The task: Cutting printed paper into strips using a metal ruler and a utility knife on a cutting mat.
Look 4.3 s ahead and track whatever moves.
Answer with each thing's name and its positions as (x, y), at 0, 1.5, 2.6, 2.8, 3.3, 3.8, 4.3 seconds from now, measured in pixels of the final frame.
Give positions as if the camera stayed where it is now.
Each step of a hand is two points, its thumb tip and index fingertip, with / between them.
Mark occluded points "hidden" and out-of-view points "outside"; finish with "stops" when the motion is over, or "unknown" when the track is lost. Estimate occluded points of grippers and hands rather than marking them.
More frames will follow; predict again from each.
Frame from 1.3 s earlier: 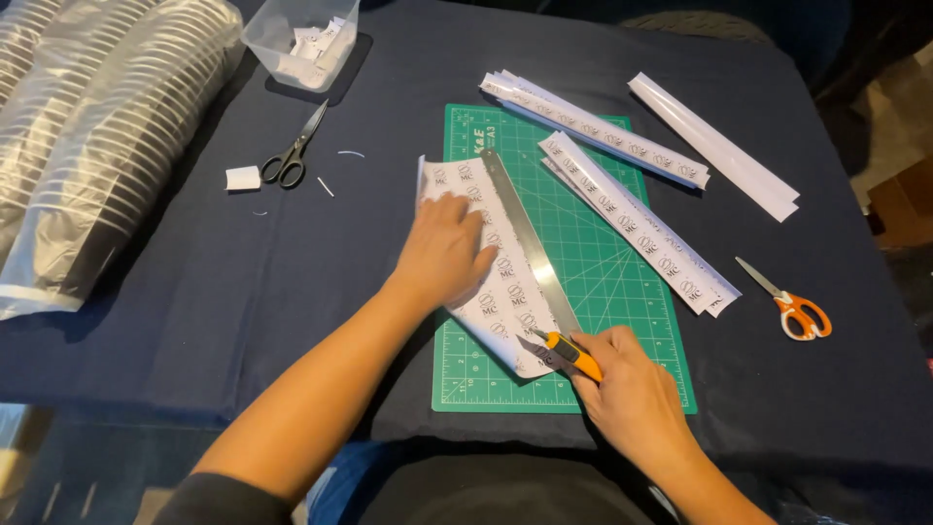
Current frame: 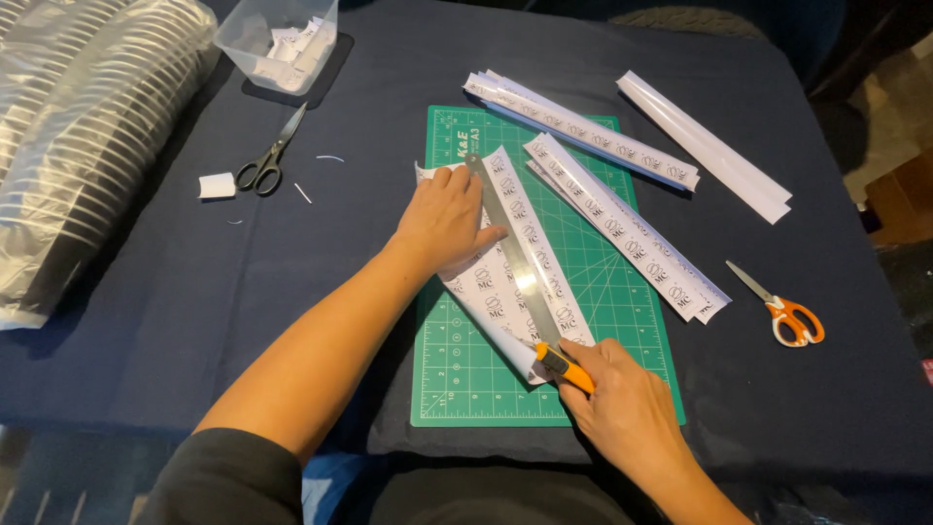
orange utility knife: (563, 367) (558, 366) (553, 389) stops
left hand: (509, 230)/(469, 201) (500, 232)/(479, 177) (514, 265)/(481, 174) stops
right hand: (570, 383)/(565, 343) (567, 384)/(562, 343) (571, 410)/(569, 370) stops

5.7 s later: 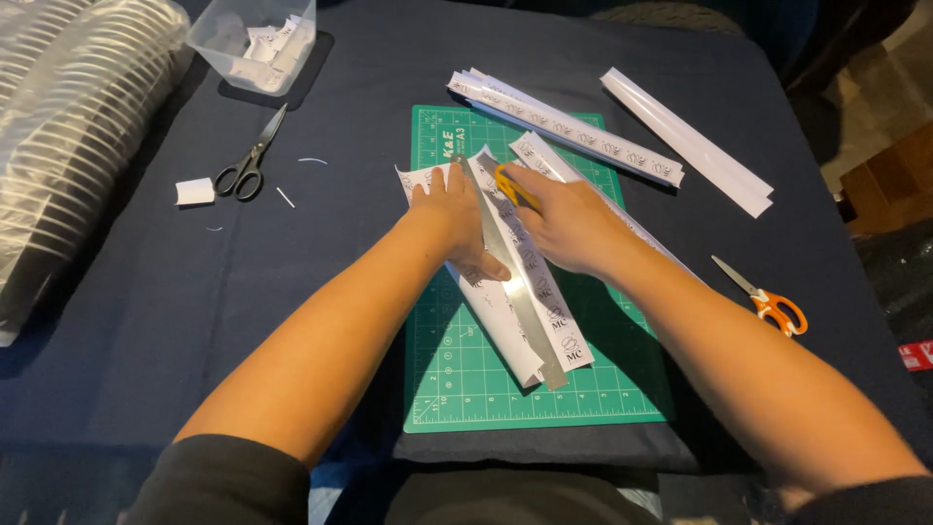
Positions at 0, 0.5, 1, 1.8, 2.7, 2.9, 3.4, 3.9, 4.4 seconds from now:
orange utility knife: (513, 188) (490, 181) (483, 178) (482, 190) (528, 287) (546, 319) (579, 392) (619, 437) (568, 326)
right hand: (525, 209)/(510, 169) (501, 198)/(490, 165) (493, 196)/(481, 168) (503, 219)/(489, 192) (551, 326)/(531, 283) (564, 358)/(543, 308) (599, 451)/(581, 381) (640, 489)/(624, 415) (557, 354)/(578, 361)

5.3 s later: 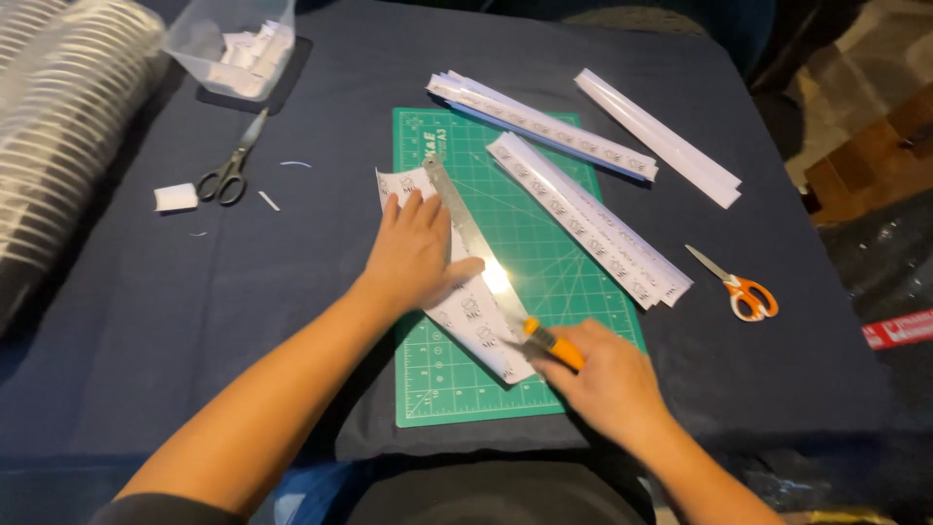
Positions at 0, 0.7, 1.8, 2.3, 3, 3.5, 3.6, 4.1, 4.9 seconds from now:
orange utility knife: (551, 343) (553, 310) (528, 333) (525, 333) (530, 371) stops
metal ruler: (484, 258) (500, 233) (483, 242) (483, 243) (488, 250) stops
printed paper sheet: (459, 280) (482, 252) stops
left hand: (483, 264)/(441, 209) (503, 265)/(469, 202) (466, 207)/(443, 167) stops
right hand: (541, 360)/(544, 332) (554, 330)/(556, 301) (529, 349)/(529, 306) (529, 352)/(529, 306) (547, 385)/(549, 352) (544, 381)/(549, 354) (543, 381)/(550, 356) (539, 381)/(550, 356) (546, 377)/(551, 361)

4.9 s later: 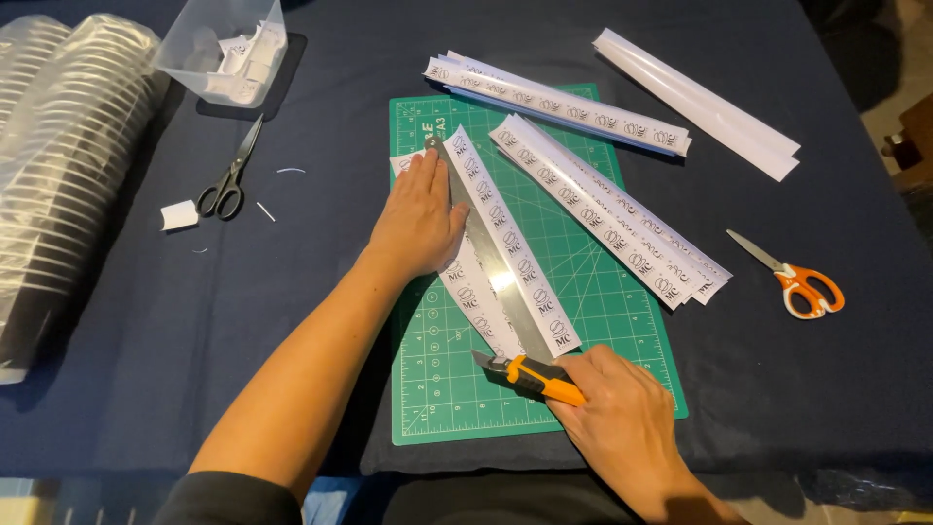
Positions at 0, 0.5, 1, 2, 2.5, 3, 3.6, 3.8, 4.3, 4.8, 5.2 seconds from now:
orange utility knife: (538, 378) (538, 377) (537, 380) (558, 229) (457, 162) (455, 162) (450, 163) (453, 172) (484, 231) (532, 317) (570, 372)
left hand: (464, 205)/(441, 161) (465, 204)/(442, 162) (466, 206)/(441, 160) (498, 272)/(444, 166) (497, 270)/(440, 166) (499, 267)/(442, 167) (496, 267)/(443, 168) (487, 267)/(443, 165) (498, 275)/(439, 165) stops
right hand: (557, 389)/(561, 372) (555, 390)/(560, 373) (553, 391)/(561, 372) (546, 269)/(555, 225) (473, 188)/(459, 152) (471, 190)/(458, 157) (469, 191)/(452, 157) (473, 203)/(460, 171) (508, 267)/(487, 225) (562, 365)/(530, 307) (605, 442)/(571, 366)

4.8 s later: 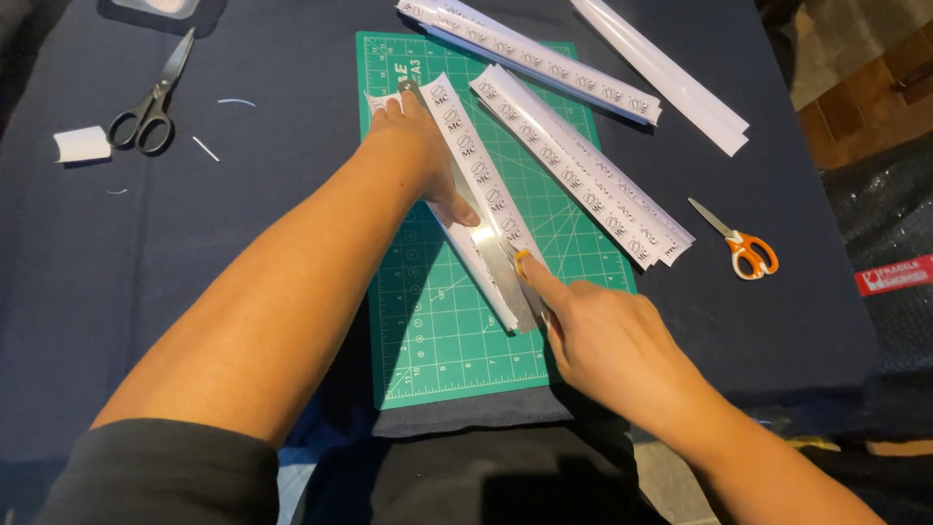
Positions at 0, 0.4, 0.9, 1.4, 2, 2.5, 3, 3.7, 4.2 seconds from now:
orange utility knife: (526, 273) (557, 328) (581, 369) (554, 269) (676, 199) (530, 303) (516, 298) (497, 320) (495, 327)
metal ruler: (469, 209) (469, 209) (468, 207) (473, 213) (473, 210) (476, 197) (456, 200) (443, 212) (444, 215)
printed paper sheet: (469, 204) (467, 204) (450, 221) (452, 225) (449, 224) (452, 219) (446, 212) stops
printed paper strip: hidden hidden (491, 193) (490, 189) (576, 159) (582, 167) stops
left hand: (476, 233)/(424, 98) (475, 235)/(427, 101) (476, 235)/(426, 101) (483, 231)/(421, 114) (486, 225)/(421, 112) (486, 195)/(427, 111) (439, 176)/(401, 158) (422, 162)/(398, 117) (420, 164)/(392, 106)
right hand: (556, 319)/(524, 263) (591, 392)/(558, 322) (607, 434)/(583, 359) (547, 300)/(565, 293) (660, 230)/(669, 221) (534, 321)/(527, 281) (518, 317)/(518, 282) (508, 335)/(497, 285) (510, 344)/(501, 301)

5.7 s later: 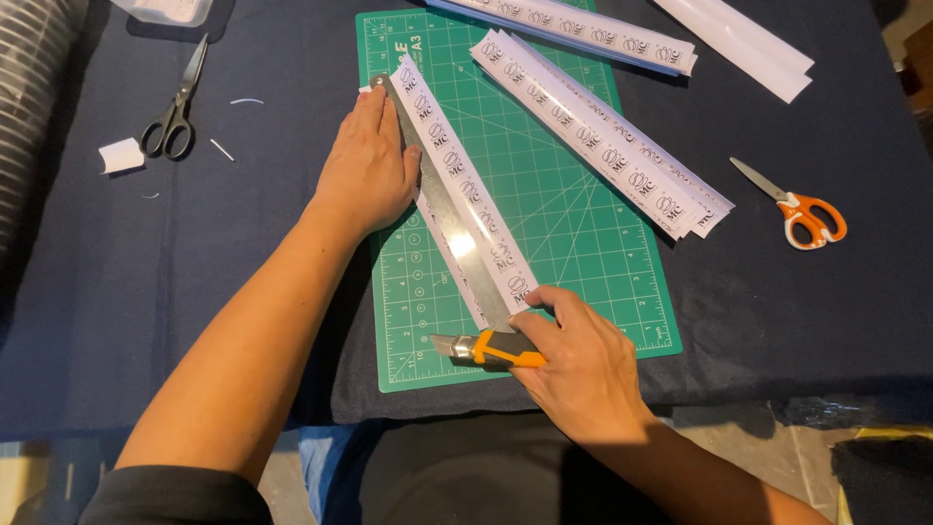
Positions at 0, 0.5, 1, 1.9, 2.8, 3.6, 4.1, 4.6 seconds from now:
orange utility knife: (500, 350) (501, 347) (501, 349) (501, 347) (500, 346) (583, 184) (409, 102) (403, 101)
left hand: (415, 148)/(391, 91) (417, 148)/(391, 92) (418, 148)/(390, 90) (416, 148)/(389, 96) (444, 194)/(391, 91) (452, 230)/(393, 95) stops
right hand: (514, 351)/(518, 327) (512, 350)/(520, 327) (509, 351)/(518, 325) (511, 355)/(514, 324) (510, 353)/(515, 324) (554, 229)/(569, 191) (424, 138)/(413, 89) (422, 136)/(405, 98)

